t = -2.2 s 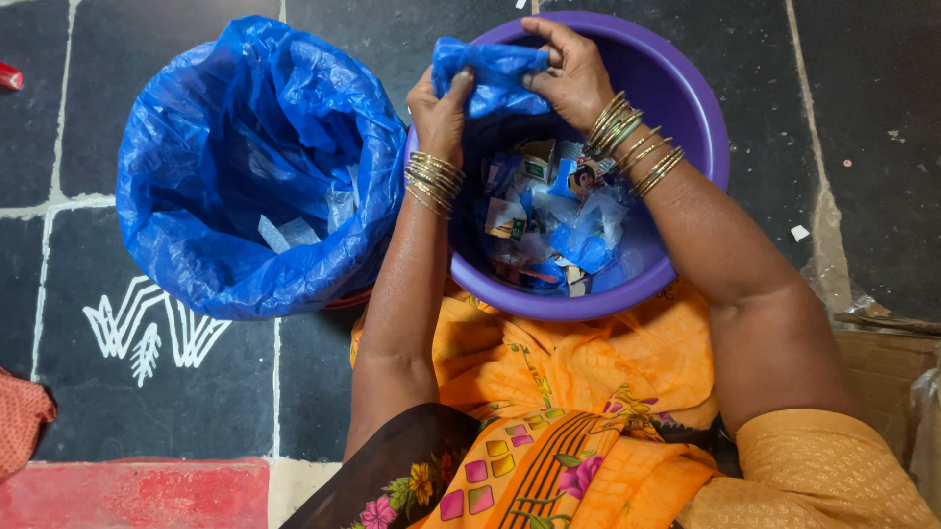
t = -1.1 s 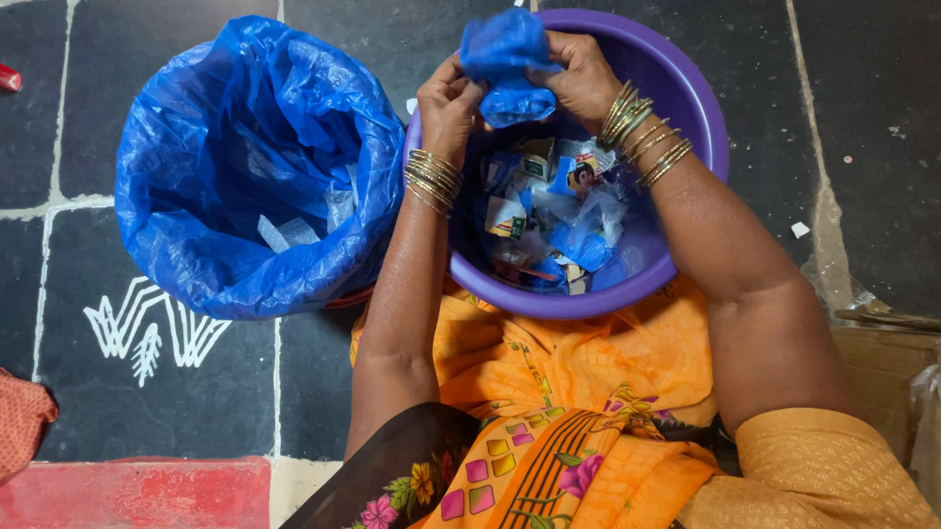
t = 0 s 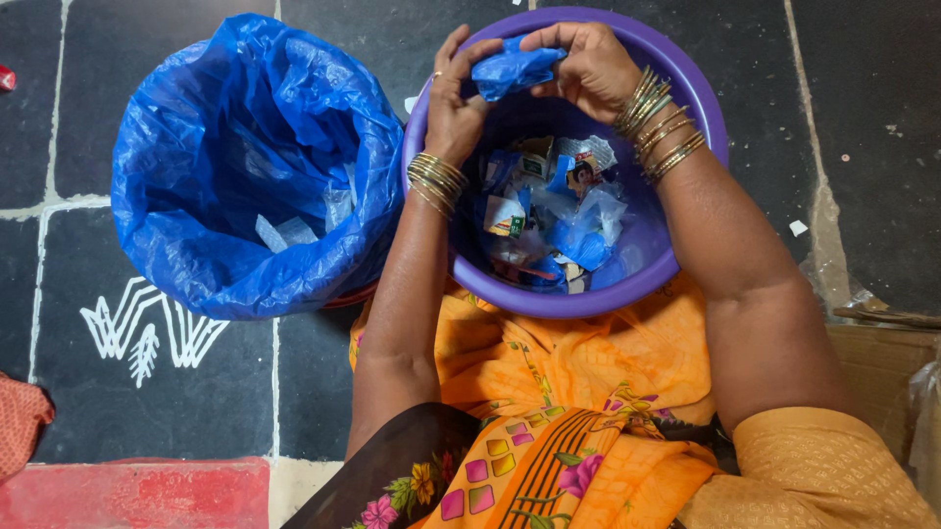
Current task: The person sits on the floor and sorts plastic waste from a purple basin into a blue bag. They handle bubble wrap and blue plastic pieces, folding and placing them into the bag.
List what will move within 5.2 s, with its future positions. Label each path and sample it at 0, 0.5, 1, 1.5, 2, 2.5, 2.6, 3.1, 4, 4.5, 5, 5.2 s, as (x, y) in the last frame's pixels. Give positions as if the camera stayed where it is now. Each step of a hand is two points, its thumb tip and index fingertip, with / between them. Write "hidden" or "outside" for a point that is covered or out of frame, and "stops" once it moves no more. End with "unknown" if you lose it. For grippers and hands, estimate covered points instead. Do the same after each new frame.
blue plastic piece: (515, 69) (507, 74) (513, 92) (503, 70) (508, 83) (506, 67) (504, 72) (502, 59) (511, 84) (500, 85) stops
left hand: (482, 94)/(491, 50) (490, 76)/(495, 76) (492, 78)/(500, 68) (492, 82)/(490, 84) (483, 78)/(490, 67) (504, 94)/(494, 63) (503, 86)/(495, 69) (496, 80)/(487, 71) (492, 72)/(495, 67) (498, 84)/(499, 88) (492, 89)/(488, 88) (494, 89)/(487, 91)
right hand: (552, 73)/(528, 49) (529, 72)/(523, 48) (524, 79)/(518, 54) (518, 69)/(516, 57) (533, 68)/(512, 66) (516, 77)/(508, 59) (516, 78)/(511, 61) (509, 80)/(507, 70) (514, 67)/(497, 73) (513, 86)/(511, 80) stops

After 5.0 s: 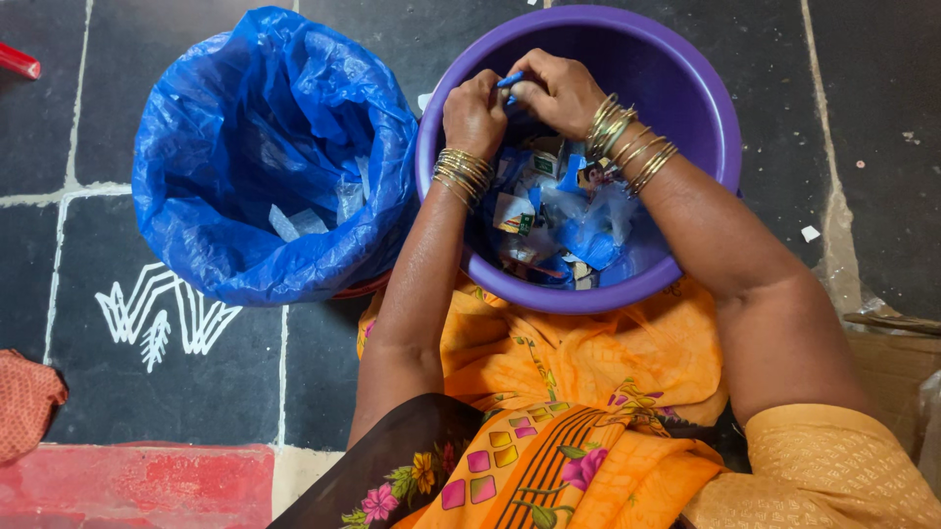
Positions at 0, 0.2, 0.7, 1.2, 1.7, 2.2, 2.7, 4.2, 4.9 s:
blue plastic piece: (509, 82) (514, 82) (517, 84) (285, 126) hidden hidden hidden hidden hidden
clear plastic piece: hidden hidden hidden hidden hidden (526, 158) (535, 78) (525, 112) (520, 74)
left hand: (503, 88)/(500, 87) (505, 88)/(498, 89) (500, 95)/(501, 90) (320, 99)/(320, 72) (502, 75)/(496, 53) (479, 72)/(476, 61) (500, 79)/(483, 62) (500, 93)/(511, 80) (485, 63)/(470, 31)
right hand: (519, 91)/(518, 78) (523, 88)/(522, 83) (538, 77)/(523, 71) (557, 95)/(550, 92) (568, 217)/(531, 164) (544, 143)/(540, 128) (567, 50)/(558, 28) (541, 76)/(532, 65) (545, 65)/(549, 56)

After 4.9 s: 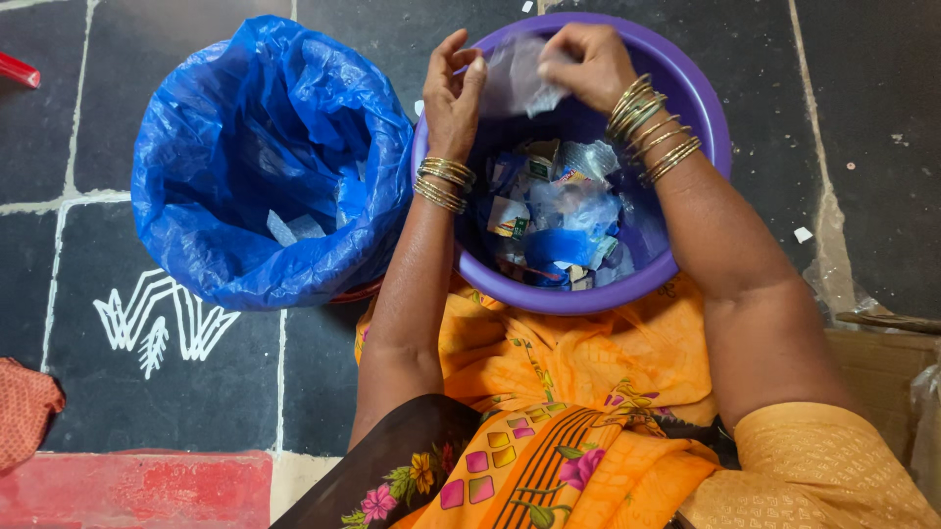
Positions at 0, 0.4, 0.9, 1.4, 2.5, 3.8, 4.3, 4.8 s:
clear plastic piece: (518, 78) (498, 66) (518, 91) (517, 88) (514, 86) (517, 81) (512, 94) (527, 81)
left hand: (483, 67)/(469, 36) (504, 81)/(502, 72) (497, 82)/(506, 68) (511, 90)/(499, 51) (503, 77)/(501, 73) (507, 80)/(494, 61) (500, 93)/(500, 84) (525, 105)/(515, 72)
right hand: (542, 69)/(546, 60) (518, 82)/(529, 69) (542, 62)/(526, 55) (528, 79)/(522, 48) (529, 87)/(509, 44) (531, 80)/(532, 68) (522, 86)/(517, 79) (544, 77)/(532, 66)

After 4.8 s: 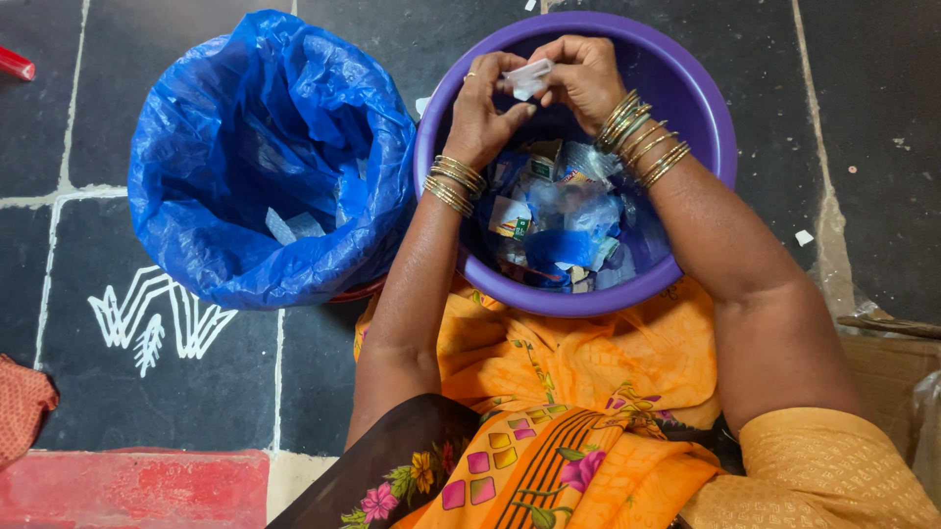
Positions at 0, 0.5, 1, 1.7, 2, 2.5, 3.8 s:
clear plastic piece: (528, 78) (511, 88) (513, 102) (513, 102) (492, 92) (436, 69) (301, 81)
left hand: (526, 103)/(516, 69) (508, 84)/(502, 86) (505, 99)/(505, 90) (497, 91)/(495, 90) (480, 87)/(474, 84) (435, 79)/(419, 74) (337, 89)/(287, 109)
right hand: (545, 74)/(533, 63) (516, 86)/(511, 77) (513, 94)/(520, 94) (509, 85)/(521, 97) (508, 76)/(507, 66) (550, 56)/(549, 18) (569, 70)/outside

